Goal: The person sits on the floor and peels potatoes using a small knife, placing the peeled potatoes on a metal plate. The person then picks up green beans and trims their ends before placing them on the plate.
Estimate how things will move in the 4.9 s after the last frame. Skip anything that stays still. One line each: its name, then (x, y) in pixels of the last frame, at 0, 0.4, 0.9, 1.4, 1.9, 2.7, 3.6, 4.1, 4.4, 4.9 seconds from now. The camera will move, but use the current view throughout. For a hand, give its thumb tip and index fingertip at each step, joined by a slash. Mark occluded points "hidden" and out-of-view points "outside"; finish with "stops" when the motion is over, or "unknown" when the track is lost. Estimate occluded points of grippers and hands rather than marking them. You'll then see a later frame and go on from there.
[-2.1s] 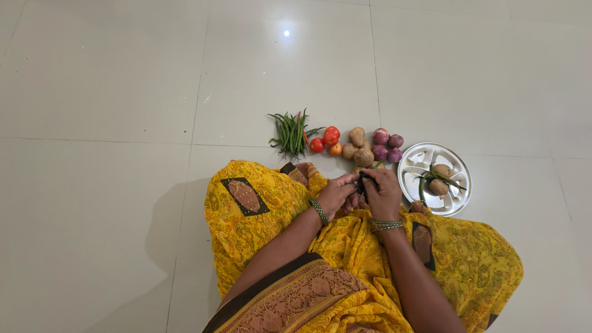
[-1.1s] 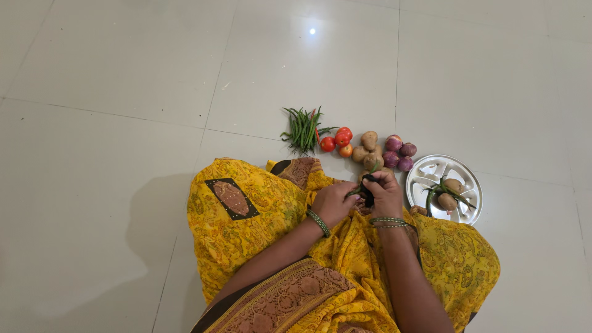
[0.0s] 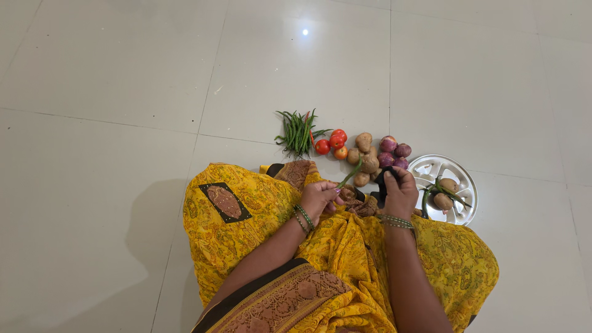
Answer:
small black cloth: (385, 181) (352, 186) (344, 187) (344, 184) (351, 182) (347, 184) (358, 182) (413, 175) (462, 189) (454, 194)
green chili: (352, 175) (351, 187) (357, 181) (357, 181) (351, 182) (354, 180) (354, 182) (341, 171) (304, 141) (299, 136)
left hand: (337, 189)/(339, 188) (343, 194)/(346, 191) (342, 193)/(345, 189) (341, 190)/(342, 186) (340, 189)/(343, 187) (340, 189)/(343, 187) (342, 190)/(346, 188) (332, 182)/(335, 180) (307, 150)/(307, 148) (303, 148)/(298, 145)
right hand: (387, 171)/(391, 167) (354, 185)/(353, 177) (346, 187)/(345, 178) (348, 186)/(347, 180) (355, 182)/(355, 175) (351, 183)/(349, 177) (362, 179)/(362, 172) (418, 170)/(419, 162) (469, 183)/(473, 176) (462, 187)/(467, 181)

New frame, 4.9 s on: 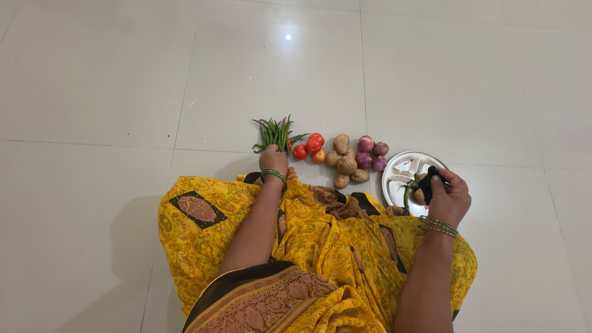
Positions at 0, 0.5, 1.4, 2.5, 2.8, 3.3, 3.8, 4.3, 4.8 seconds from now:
small black cloth: (428, 184) (443, 182) (448, 182) (415, 187) (424, 176) (379, 176) (367, 178) (354, 181) (335, 178)
long green chili: hidden hidden hidden hidden (418, 184) (381, 154) (329, 169) (322, 160) (330, 178)
left hand: (283, 151)/(278, 148) (311, 201)/(305, 188) (248, 169)/(237, 163) (261, 167)/(260, 156) (305, 193)/(296, 177) (323, 188)/(314, 188) (321, 180)/(322, 180) (314, 173)/(314, 168) (326, 190)/(328, 181)
right hand: (436, 177)/(439, 170) (452, 176)/(457, 171) (457, 177)/(467, 170) (409, 179)/(413, 176) (426, 164)/(429, 163) (379, 166)/(378, 159) (323, 198)/(315, 188) (357, 174)/(359, 163) (342, 176)/(332, 163)

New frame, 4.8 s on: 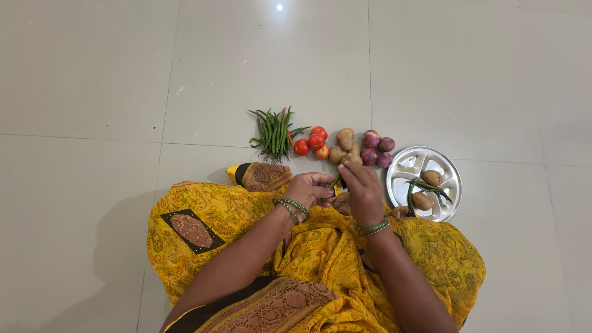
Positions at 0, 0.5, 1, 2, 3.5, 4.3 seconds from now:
small black cloth: (343, 181) (335, 185) (338, 186) (354, 177) (373, 170) (378, 171)
left hand: (332, 191)/(334, 181) (332, 189)/(334, 182) (331, 188)/(333, 181) (329, 184)/(333, 182) (322, 178)/(318, 180) (321, 177)/(317, 179)
right hand: (350, 179)/(340, 165) (345, 188)/(335, 173) (350, 185)/(336, 169) (360, 173)/(353, 167) (378, 164)/(374, 157) (383, 167)/(379, 159)

